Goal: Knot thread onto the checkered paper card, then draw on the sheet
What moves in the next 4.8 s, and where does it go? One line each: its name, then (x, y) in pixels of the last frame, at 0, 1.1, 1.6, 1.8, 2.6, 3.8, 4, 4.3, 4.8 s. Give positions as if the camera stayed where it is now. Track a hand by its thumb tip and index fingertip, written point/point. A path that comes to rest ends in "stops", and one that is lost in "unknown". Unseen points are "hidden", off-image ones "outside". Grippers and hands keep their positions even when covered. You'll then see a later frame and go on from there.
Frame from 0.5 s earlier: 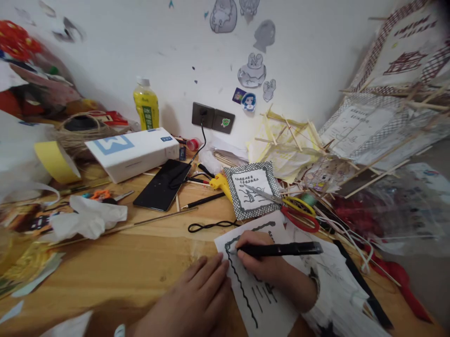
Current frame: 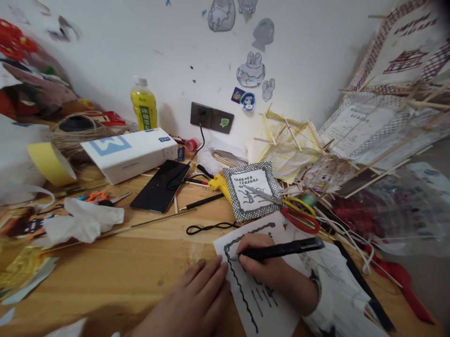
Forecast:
black marker pen: (281, 249) (285, 256) (290, 257) (288, 253) (293, 268) (296, 269) (297, 272) (294, 266) (293, 268)
left hand: (209, 325)/(234, 288) (213, 328)/(233, 280) (217, 329)/(233, 282) (218, 332)/(235, 285) (218, 329)/(235, 285) (220, 327)/(238, 288) (220, 326)/(238, 289) (219, 325)/(236, 289) (224, 325)/(237, 289)
right hand: (241, 257)/(241, 263) (245, 263)/(242, 263) (243, 268)/(242, 270) (246, 265)/(244, 268) (248, 277)/(246, 280) (251, 281)/(247, 282) (251, 284)/(249, 285) (252, 287)/(252, 290) (250, 292)/(253, 294)

